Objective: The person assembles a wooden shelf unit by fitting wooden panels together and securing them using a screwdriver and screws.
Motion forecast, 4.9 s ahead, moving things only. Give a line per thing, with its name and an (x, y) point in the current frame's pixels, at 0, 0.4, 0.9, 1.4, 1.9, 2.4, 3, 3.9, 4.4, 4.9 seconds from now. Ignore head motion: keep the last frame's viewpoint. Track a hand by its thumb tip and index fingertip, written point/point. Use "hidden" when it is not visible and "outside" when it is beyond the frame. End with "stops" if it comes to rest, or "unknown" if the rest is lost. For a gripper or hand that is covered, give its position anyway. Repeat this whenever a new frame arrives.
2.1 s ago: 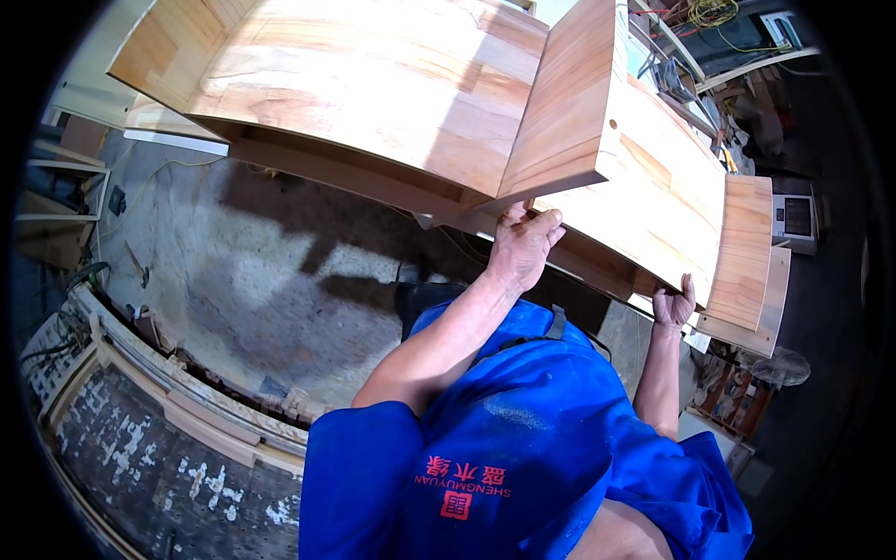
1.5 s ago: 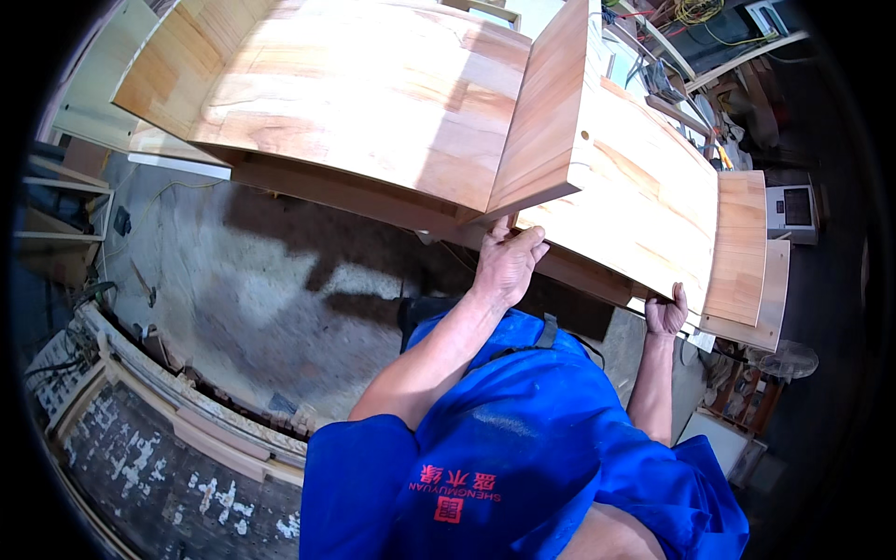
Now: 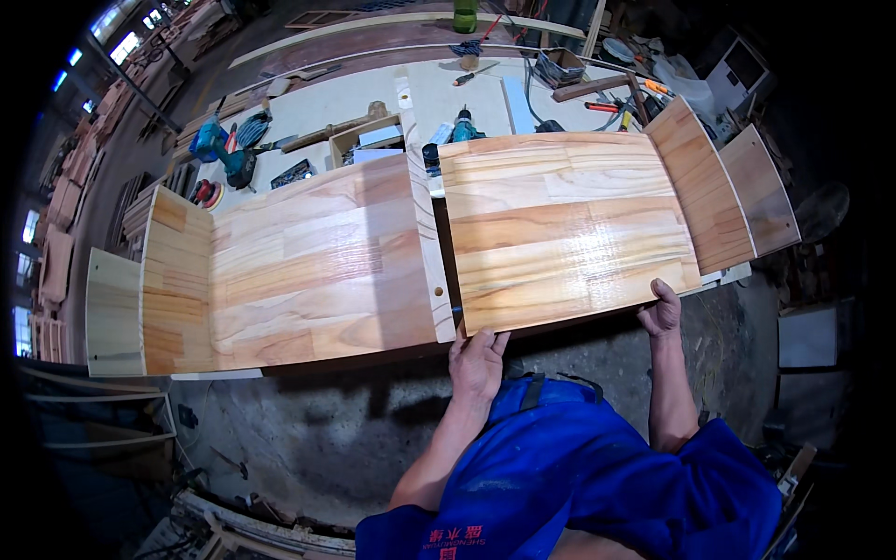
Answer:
wide wooden shelf panel: (567, 227) (568, 226) (565, 227) (553, 231) (587, 227) (573, 231) (572, 233) (571, 237) (570, 232) (533, 246)
left hand: (487, 330)/(478, 311) (486, 329)/(476, 311) (486, 329)/(477, 314) (528, 360)/(536, 353) (613, 159)/(603, 138) (607, 133)/(585, 137) (608, 133)/(586, 137) (612, 140)/(591, 145) (610, 137)/(588, 143) (578, 137)/(578, 147)
right hand: (658, 281)/(645, 261) (657, 282)/(646, 262) (656, 279)/(643, 259) (637, 278)/(625, 266) (616, 284)/(607, 262) (623, 321)/(610, 329) (701, 261)/(708, 243) (702, 259)/(709, 246) (697, 265)/(703, 248) (703, 277)/(700, 254)

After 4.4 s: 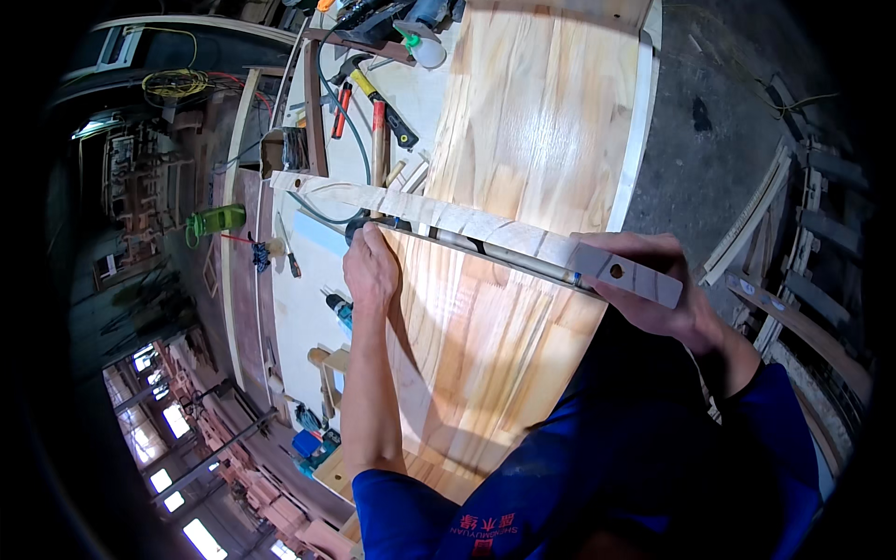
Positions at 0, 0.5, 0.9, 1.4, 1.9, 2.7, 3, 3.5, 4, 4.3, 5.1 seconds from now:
wide wooden shelf panel: (469, 350) (469, 378) (455, 360) stops
wooden divider panel with drilled holes: (469, 227) (468, 270) (442, 303) (466, 258) stops
left hand: (367, 224)/(376, 236) (366, 238)/(381, 228) (334, 260)/(333, 255) (355, 519)/(358, 495) (423, 489)/(423, 464) (479, 553)/(467, 545) (567, 425)/(510, 454) (606, 407)/(584, 411) (613, 380)/(605, 377) (603, 371)/(593, 367) (655, 329)/(645, 327)
right hand: (595, 287)/(581, 249) (606, 344)/(581, 290) (661, 318)/(557, 249) (526, 183)/(511, 186) (544, 178)/(526, 175) (594, 124)/(551, 102) unknown

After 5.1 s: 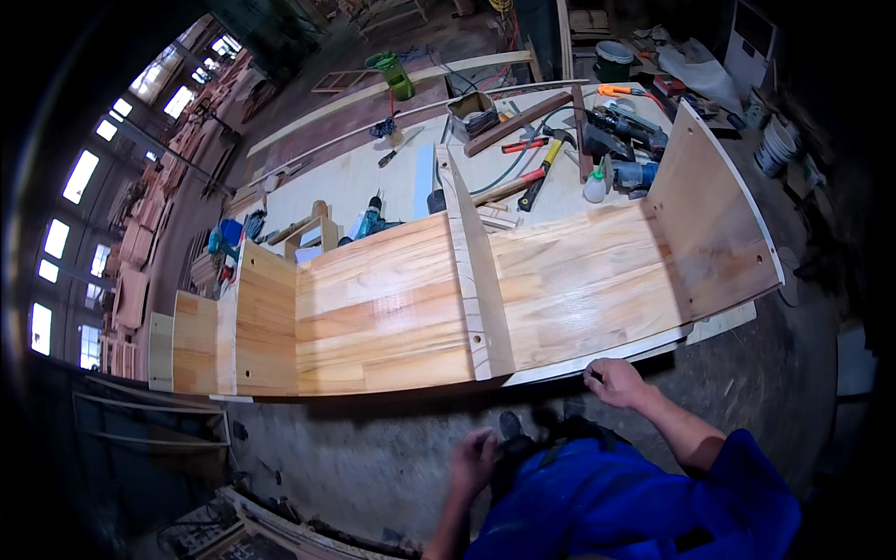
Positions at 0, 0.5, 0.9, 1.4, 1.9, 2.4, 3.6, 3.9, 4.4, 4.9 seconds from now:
black and orange screwdriver: (393, 153) (393, 153) (393, 153) (393, 153) (414, 157) (393, 147) (585, 437) (652, 424) (665, 402) (577, 427)
left hand: (495, 438)/(491, 432) (334, 271)/(326, 259) (370, 181)/(362, 166) (398, 178)/(394, 161) (416, 168)/(406, 166) (400, 179)/(406, 172) (560, 440)/(564, 429) (634, 439)/(634, 429) (620, 431)/(619, 417) (463, 405)/(460, 398)
right hand: (589, 383)/(591, 379) (573, 361)/(572, 342) (577, 381)/(579, 355) (565, 422)/(573, 403) (585, 394)/(591, 378) (585, 381)/(589, 367) (592, 449)/(586, 444) (663, 430)/(660, 430) (660, 412)/(667, 414) (567, 444)/(579, 443)

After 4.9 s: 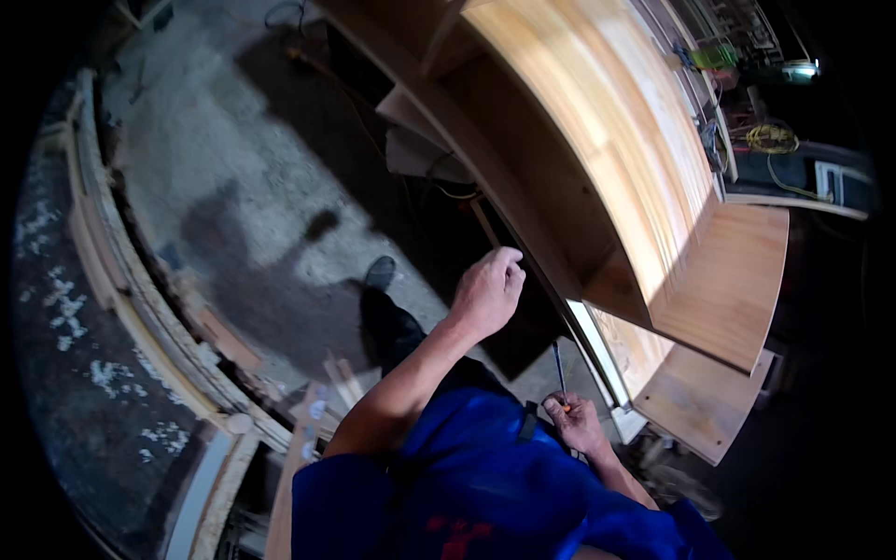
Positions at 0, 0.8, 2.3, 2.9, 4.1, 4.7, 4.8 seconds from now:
black and orange screwdriver: (564, 392) (478, 296) outside outside stops
left hand: (517, 268)/(516, 255) (406, 158)/(402, 147) unknown
right hand: (548, 400)/(549, 406) (468, 322)/(473, 327) outside outside outside outside outside

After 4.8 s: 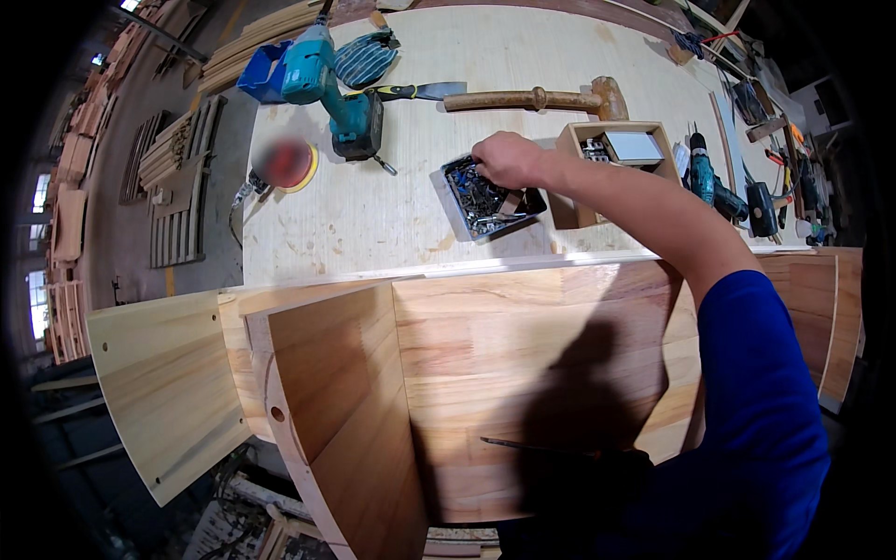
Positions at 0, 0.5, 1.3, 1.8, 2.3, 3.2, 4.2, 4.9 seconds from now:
handful of small metal fasteners: hidden (446, 145) (228, 508) (242, 486) (252, 488) hidden (239, 496) (245, 478)
left hand: (347, 475)/(344, 461) (231, 518)/(228, 502) (183, 446)/(201, 451) (198, 424)/(222, 428) (215, 434)/(234, 436) (146, 473)/(196, 522) (193, 443)/(220, 469) (202, 422)/(227, 443)
right hand: (488, 167)/(483, 166) (454, 148)/(449, 154) (510, 161)/(515, 161) (521, 174)/(523, 170) (503, 149)/(503, 147) (242, 316)/(204, 301) (514, 160)/(516, 157) (508, 164)/(509, 161)

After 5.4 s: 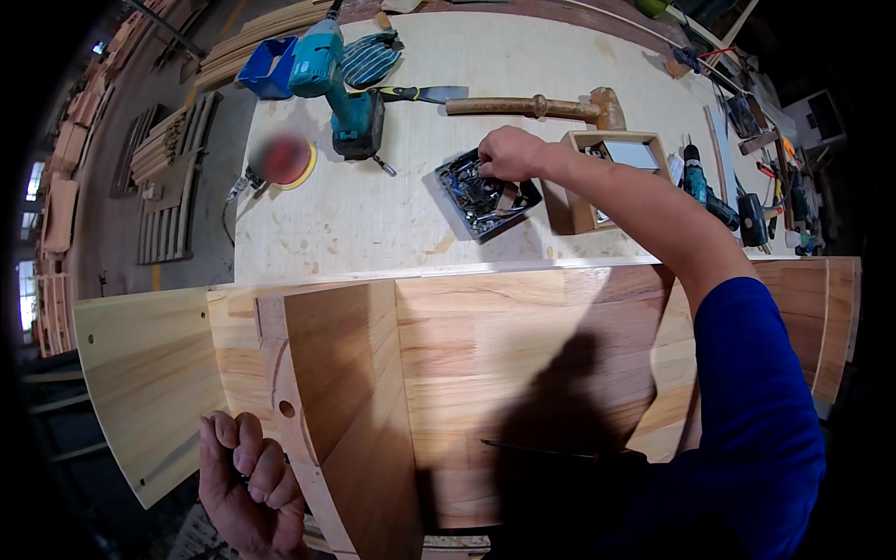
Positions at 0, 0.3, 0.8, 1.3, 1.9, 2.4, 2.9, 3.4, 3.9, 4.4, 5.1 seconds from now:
handful of small metal fasteners: (242, 479) (240, 481) (226, 501) (222, 539) (241, 506) (239, 502) (241, 502) (247, 505) stops
left hand: (198, 418)/(223, 439) (197, 423)/(222, 444) (164, 427)/(205, 447) (170, 473)/(194, 512) (202, 458)/(222, 473) (205, 450)/(223, 467) (208, 455)/(226, 471) (212, 459)/(229, 474) (214, 463)/(231, 477) (213, 463)/(231, 474) (219, 458)/(234, 471)
right hand: (489, 168)/(491, 163) (482, 166)/(486, 163) (209, 279)/(243, 237) (434, 136)/(446, 143) (472, 183)/(469, 179) (469, 163)/(464, 161) (476, 158)/(477, 162) (487, 158)/(485, 158) (518, 164)/(515, 160) (507, 160)/(509, 155) (498, 166)/(489, 164)

